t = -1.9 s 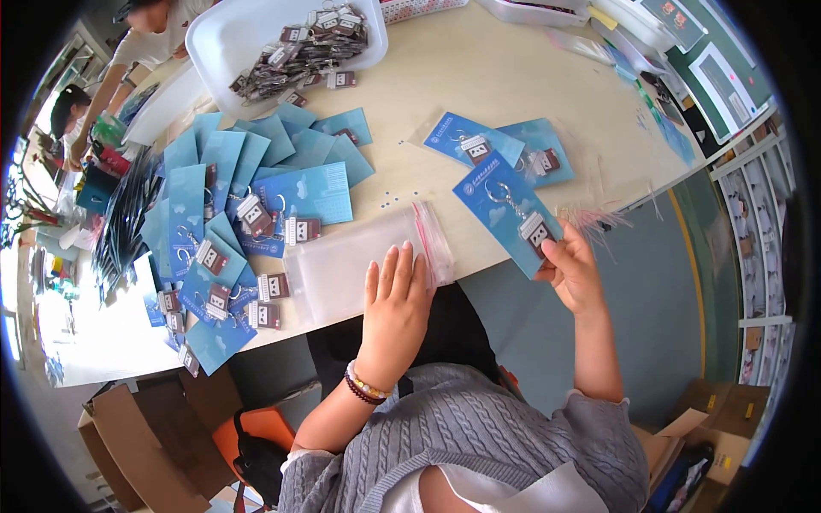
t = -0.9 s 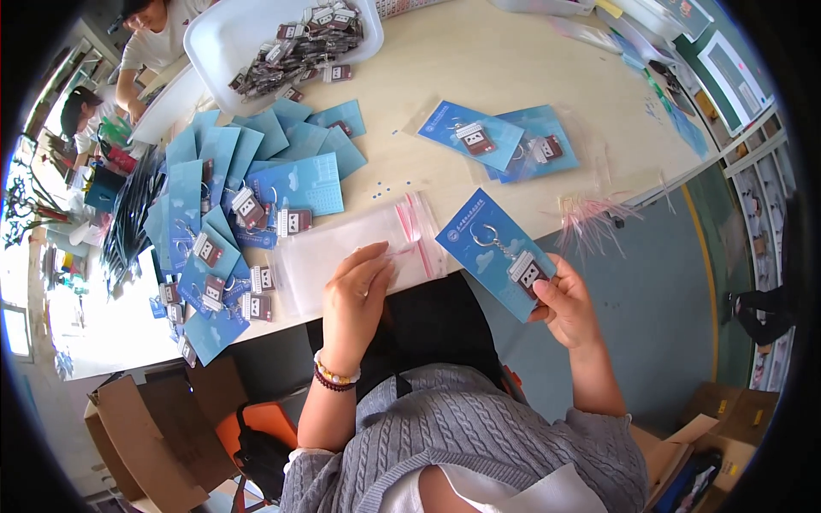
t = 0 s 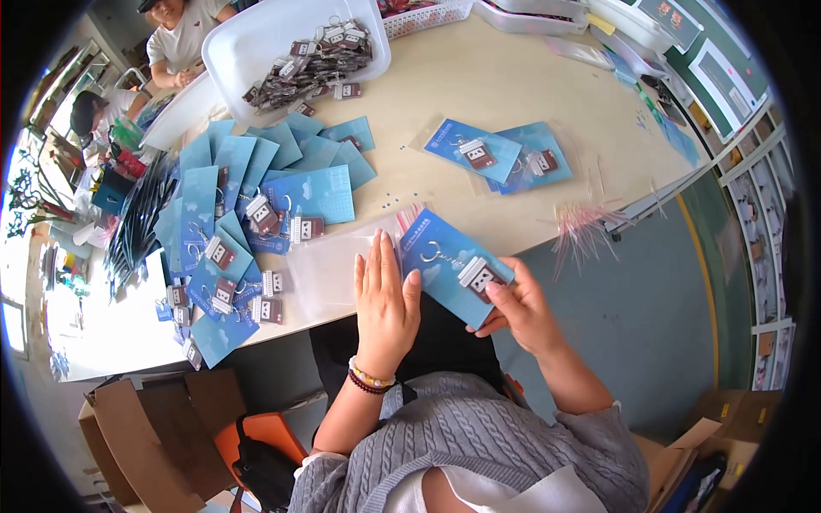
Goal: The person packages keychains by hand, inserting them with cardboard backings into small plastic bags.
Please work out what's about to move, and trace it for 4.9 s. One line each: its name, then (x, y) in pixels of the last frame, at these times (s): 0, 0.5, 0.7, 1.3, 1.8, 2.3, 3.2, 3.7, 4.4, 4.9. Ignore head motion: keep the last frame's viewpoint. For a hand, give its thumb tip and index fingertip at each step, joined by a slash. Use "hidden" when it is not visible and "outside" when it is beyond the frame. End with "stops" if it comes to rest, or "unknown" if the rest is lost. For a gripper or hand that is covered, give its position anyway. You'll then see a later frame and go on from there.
blue backing card with keychain: (455, 267) (400, 261) (392, 243) (383, 174) (367, 186) (361, 188) (526, 171) stops
clear plastic bag: (353, 263) (390, 257) (390, 241) (391, 182) (370, 190) (366, 192) (530, 171) stops
bagged blue keychain card: (471, 150) (471, 150) (471, 150) (471, 150) (459, 151) (459, 120) (485, 98) (498, 115) stops
left hand: (414, 273)/(388, 239) (468, 293)/(456, 240) (477, 277)/(467, 222) (364, 166)/(377, 157) (353, 185)/(370, 174) (346, 184)/(368, 174) (461, 175)/(468, 159) (488, 205)/(502, 209) (488, 207)/(502, 212) (493, 202)/(505, 208)
right hand: (498, 282)/(489, 264) (455, 263)/(436, 239) (452, 249)/(433, 222) (450, 203)/(429, 183) (440, 165)/(445, 114) (453, 84)/(448, 86) (459, 70)/(456, 64) (473, 98)/(471, 95) (476, 88)/(475, 95) (469, 88)/(472, 95)

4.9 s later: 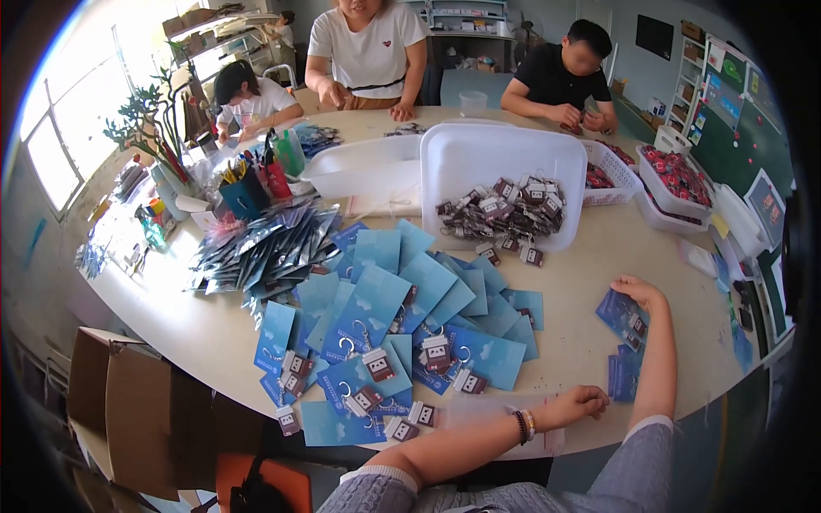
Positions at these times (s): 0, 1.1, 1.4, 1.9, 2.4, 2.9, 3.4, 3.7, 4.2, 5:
stack of blue backing cards: (721, 272) (721, 272) (721, 272) (718, 267) (723, 266) (735, 271) (674, 261) (555, 250) (456, 260) (361, 138)
left hand: (602, 402)/(606, 407) (576, 416)/(582, 420) (562, 411)/(564, 414) (551, 395)/(544, 411) (557, 393)/(549, 413) (559, 397)/(558, 416) (662, 309)/(620, 303) (546, 302)/(559, 299) (478, 318)/(486, 306) (363, 133)/(369, 138)
right hand: (613, 284)/(611, 289) (696, 300)/(695, 307) (712, 311)/(717, 308) (703, 298)/(715, 277) (711, 290)/(721, 277) (736, 286)/(742, 277) (683, 308)/(681, 299) (570, 352)/(569, 311) (493, 316)/(497, 271) (534, 388)/(532, 340)

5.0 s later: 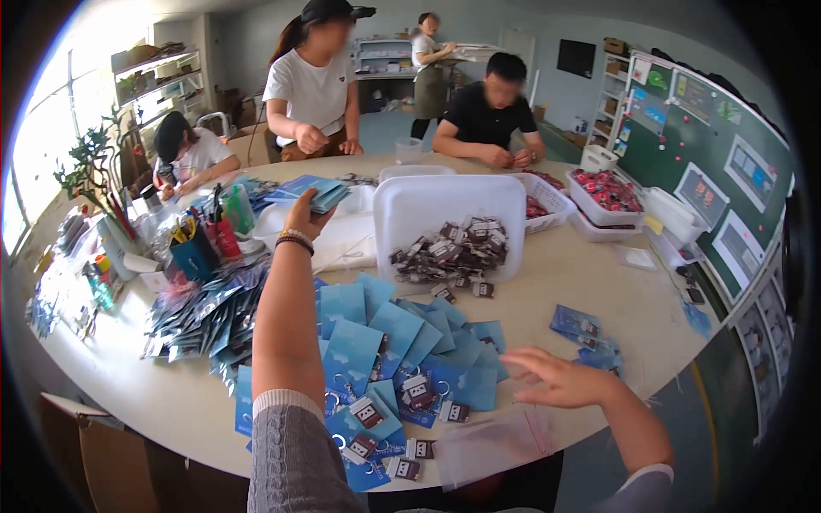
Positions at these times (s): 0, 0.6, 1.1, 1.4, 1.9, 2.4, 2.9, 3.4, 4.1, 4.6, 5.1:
stack of blue backing cards: (310, 192) (320, 189) (336, 167) (529, 265) (550, 269) (535, 269) (529, 275) (537, 269) (545, 268) stops
left hand: (313, 188)/(318, 192) (324, 183)/(329, 188) (329, 172)/(335, 174) (523, 269)/(522, 272) (553, 330)/(541, 331) (517, 329)/(518, 326) (523, 273)/(519, 277) (522, 269)/(520, 267) (472, 489)/(468, 451) (468, 474)/(473, 445) unknown
right hand: (517, 398)/(504, 360) (573, 408)/(568, 387) (570, 401)/(562, 387) (557, 307)/(534, 301) (556, 288)/(546, 289) (550, 281)/(543, 285) (537, 268)/(537, 274) (532, 250)/(538, 236) (506, 438)/(515, 400) (511, 419)/(520, 398) (513, 417)/(520, 404)

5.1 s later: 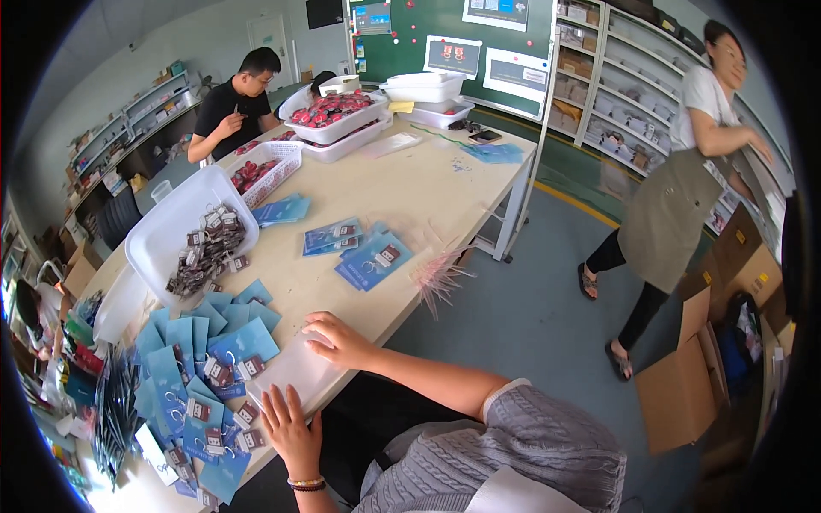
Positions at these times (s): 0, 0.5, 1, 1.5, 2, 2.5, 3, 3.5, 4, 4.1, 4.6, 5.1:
blue backing card with keychain: (244, 348) (244, 348) (239, 350) (242, 322) (223, 280) (270, 299) (349, 286) (379, 309) (367, 346) (365, 346) (355, 351) (319, 358)
clear plastic bag: (298, 372) (298, 372) (298, 372) (298, 372) (298, 372) (298, 372) (298, 372) (297, 370) (290, 373) (290, 373) (295, 373) (316, 357)
right hand: (310, 343)/(307, 329) (279, 319)/(276, 311) (254, 358)/(240, 319) (254, 314)/(246, 301) (270, 316)/(261, 295) (305, 306)/(294, 304) (382, 289)/(374, 288) (406, 306)/(400, 299) (391, 344)/(385, 332) (391, 340)/(383, 328) (379, 337)/(370, 325) (351, 347)/(337, 328)

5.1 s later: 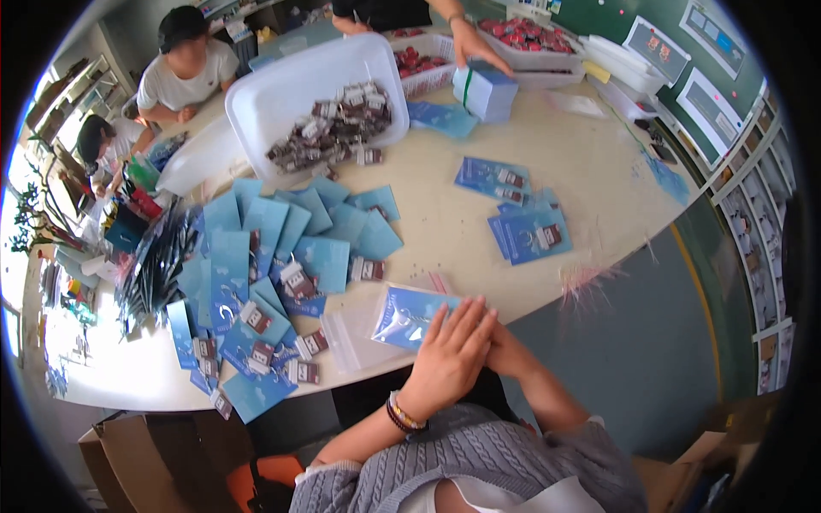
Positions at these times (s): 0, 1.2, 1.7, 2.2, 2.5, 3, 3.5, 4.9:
blue backing card with keychain: (423, 321) (501, 201) stops
clear plastic bag: (421, 319) (504, 201) stops
blue backing card with keychain: (264, 232) (264, 232) (264, 232) (264, 232) (264, 232) (238, 235) (313, 188) (343, 229)
left hand: (480, 346)/(489, 308) (445, 336)/(425, 299) (449, 336)/(428, 301) (449, 335)/(429, 302) (447, 335)/(426, 305) (274, 350)/(263, 334) (279, 331)/(285, 329) (340, 249)/(335, 255)
right hand: (464, 324)/(459, 296) (344, 236)/(352, 230) (296, 210)/(301, 196) (332, 161)/(334, 145) (246, 245)/(255, 215) (244, 211)/(247, 212) (343, 205)/(332, 208) (362, 289)/(363, 267)

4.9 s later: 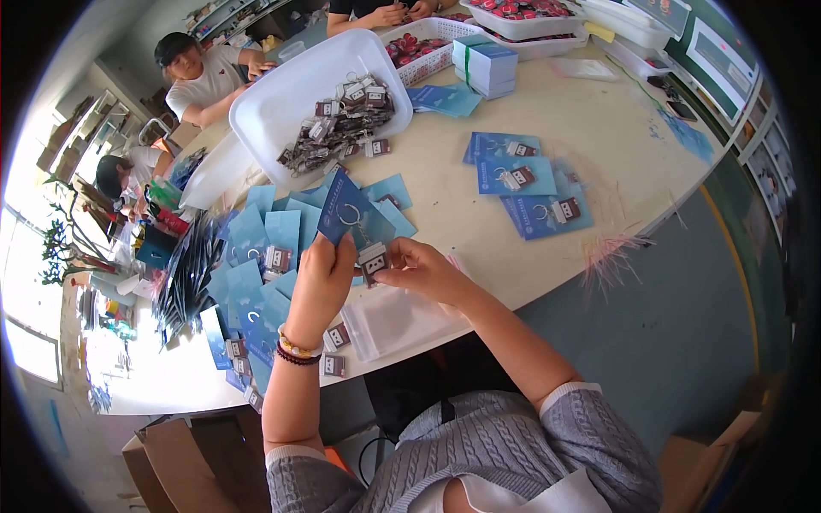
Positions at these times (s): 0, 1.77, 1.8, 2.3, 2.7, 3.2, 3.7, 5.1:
blue backing card with keychain: (354, 221) (535, 295) (528, 295) (514, 309) (509, 307) (466, 302) (515, 197) hidden
clear plastic bag: (404, 312) (404, 312) (404, 312) (402, 312) (405, 310) (460, 302) (514, 199) hidden
blue backing card with keychain: (391, 222) (391, 222) (391, 222) (391, 222) (391, 222) (391, 222) (391, 222) (458, 210)
left hand: (349, 240)/(347, 246) (466, 314)/(461, 285) (464, 313)/(459, 284) (463, 327)/(470, 291) (471, 314)/(470, 284) (505, 326)/(503, 289) (517, 326)/(506, 272) (462, 322)/(453, 291)
right hand: (377, 277)/(378, 256) (571, 298)/(564, 292) (566, 300)/(559, 294) (550, 300)/(542, 301) (541, 307)/(534, 307) (514, 297)/(504, 282) (579, 186)/(574, 179) (486, 192)/(484, 187)

